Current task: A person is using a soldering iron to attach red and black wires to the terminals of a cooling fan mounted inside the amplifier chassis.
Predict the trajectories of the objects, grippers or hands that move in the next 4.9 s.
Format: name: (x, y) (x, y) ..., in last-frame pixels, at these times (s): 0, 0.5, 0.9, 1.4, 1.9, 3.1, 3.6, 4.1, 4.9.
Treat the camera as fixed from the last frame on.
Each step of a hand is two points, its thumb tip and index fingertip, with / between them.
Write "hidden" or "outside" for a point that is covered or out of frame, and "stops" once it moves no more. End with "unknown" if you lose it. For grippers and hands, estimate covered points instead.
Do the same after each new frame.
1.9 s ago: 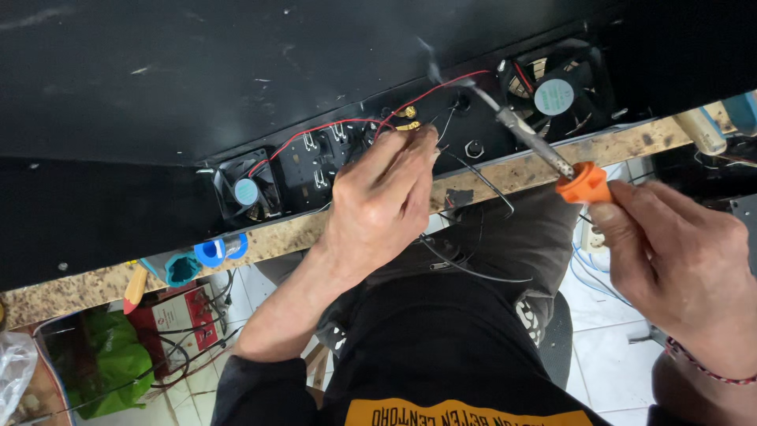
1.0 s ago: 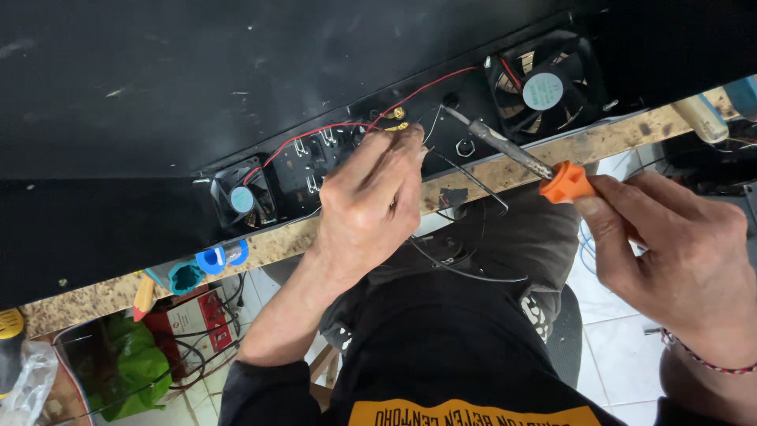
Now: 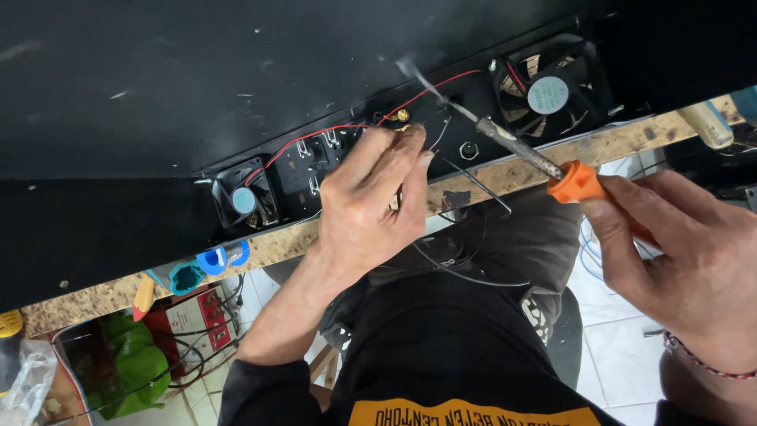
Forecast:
piece of silver solder wire: (439, 136) (438, 114) (447, 131) (455, 124) (439, 123) (432, 128) stops
left hand: (419, 147)/(424, 135) (397, 119)/(405, 147) (397, 154)/(424, 152) (421, 137)/(433, 156) (409, 121)/(410, 158) (405, 124)/(409, 147) (409, 126)/(409, 144) (408, 126)/(408, 145) (409, 126)/(408, 137)
right hand: (592, 203)/(610, 177) (596, 194)/(612, 172) (601, 201)/(616, 176) (598, 203)/(616, 178) (586, 210)/(607, 183) (574, 216)/(593, 184) stops

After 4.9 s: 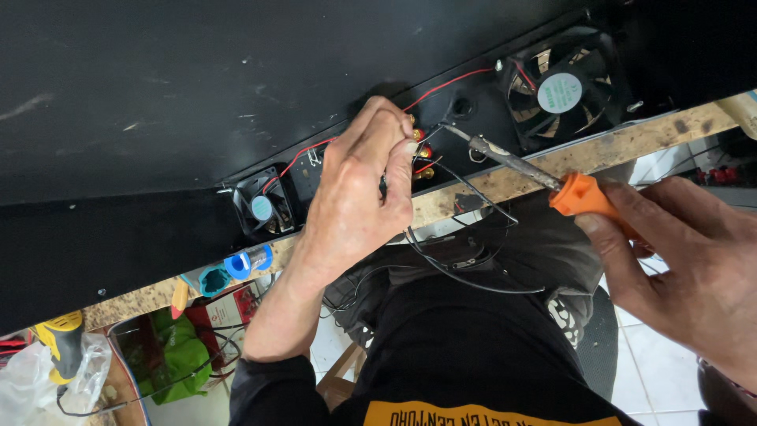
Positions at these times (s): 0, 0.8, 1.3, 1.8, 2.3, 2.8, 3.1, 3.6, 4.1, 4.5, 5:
piece of silver solder wire: (427, 136) (429, 135) (428, 134) (427, 134) (426, 134) (426, 133) (425, 132) (416, 132) (413, 126) (407, 130) (399, 134)
left hand: (406, 137)/(406, 149) (410, 136)/(400, 154) (409, 138)/(388, 161) (407, 133)/(386, 159) (407, 133)/(383, 159) (406, 134)/(383, 157) (403, 133)/(383, 155) (439, 148)/(383, 156) (413, 127)/(380, 162) (414, 130)/(383, 154) (417, 131)/(382, 156)
right hand: (590, 216)/(607, 187) (586, 218)/(602, 187) (585, 217)/(597, 182) (585, 223)/(604, 183) (582, 227)/(604, 185) (584, 229)/(605, 190) (595, 234)/(618, 189) (599, 227)/(618, 188) (592, 225)/(620, 184) (591, 223)/(613, 189) (584, 226)/(609, 188)

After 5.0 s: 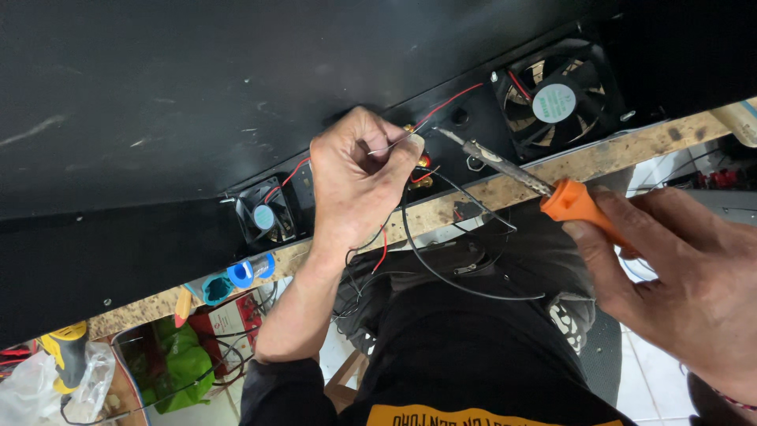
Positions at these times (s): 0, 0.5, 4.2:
piece of silver solder wire: (396, 143) (396, 143) (302, 202)
red and black fan wire: (444, 104) (444, 104) (370, 150)
left hand: (414, 140)/(380, 165) (413, 141)/(379, 162) (298, 212)/(331, 211)
right hand: (579, 231)/(603, 194) (576, 236)/(599, 191) outside

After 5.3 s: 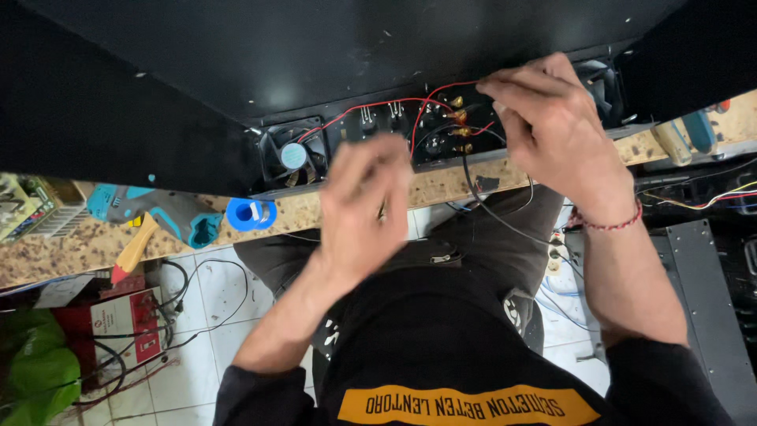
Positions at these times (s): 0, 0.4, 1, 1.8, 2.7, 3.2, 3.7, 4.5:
black and red scissors: (720, 106) (720, 106) (720, 106) (720, 106) hidden hidden (646, 224) (514, 151)
red and black fan wire: (450, 85) (488, 83) (500, 88) (513, 81) (530, 92) (520, 91) (533, 89) (546, 85)
red and black fan wire: (352, 109) (351, 112) (324, 128) (315, 134) (351, 109) stops
left hand: (399, 166)/(407, 170) (419, 127)/(419, 106) (403, 110)/(425, 85) (415, 132)/(439, 87) (479, 104)/(478, 115) (472, 101)/(488, 105) (491, 97)/(501, 105) (506, 97)/(523, 96)
right hand: (502, 95)/(478, 85) (485, 169)/(466, 162) (587, 147)/(570, 131) (548, 69)/(524, 75) (736, 90)/(733, 97) unknown

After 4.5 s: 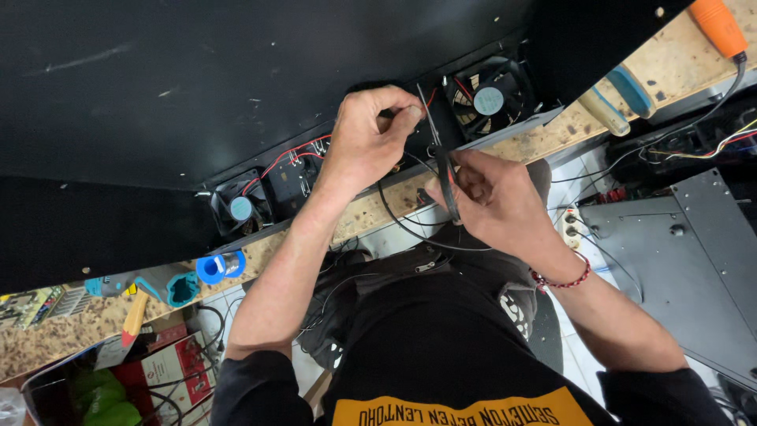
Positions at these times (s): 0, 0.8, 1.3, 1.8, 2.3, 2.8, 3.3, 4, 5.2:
left hand: (411, 114)/(428, 109) (410, 116)/(426, 116) (410, 115)/(425, 117) (409, 107)/(421, 114) (410, 118)/(422, 132) (414, 113)/(425, 122) (424, 117)/(438, 117) (426, 114)/(442, 116) (413, 113)/(426, 124)
right hand: (433, 182)/(436, 169) (435, 187)/(446, 167) (435, 188)/(442, 174) (436, 178)/(440, 190) (437, 190)/(446, 178) (432, 190)/(454, 193) stops

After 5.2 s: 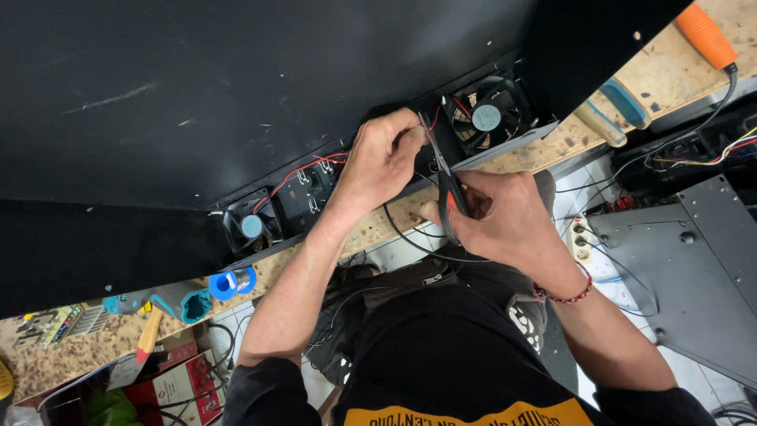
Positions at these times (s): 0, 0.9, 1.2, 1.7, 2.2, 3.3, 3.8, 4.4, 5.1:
black and red scissors: (445, 175) (452, 161) (458, 162) (452, 163) (444, 172) (442, 169) (450, 166) (454, 164) (655, 152)
left hand: (414, 133)/(427, 143) (417, 125)/(434, 131) (415, 127)/(430, 132) (422, 119)/(433, 116) (419, 125)/(437, 131) stops
right hand: (433, 202)/(455, 211) (451, 171)/(450, 212) (476, 151)/(461, 209) (438, 189)/(449, 217) (442, 200)/(455, 209) (429, 202)/(445, 195) (445, 186)/(448, 220) (466, 164)/(447, 208) (623, 152)/(677, 149)

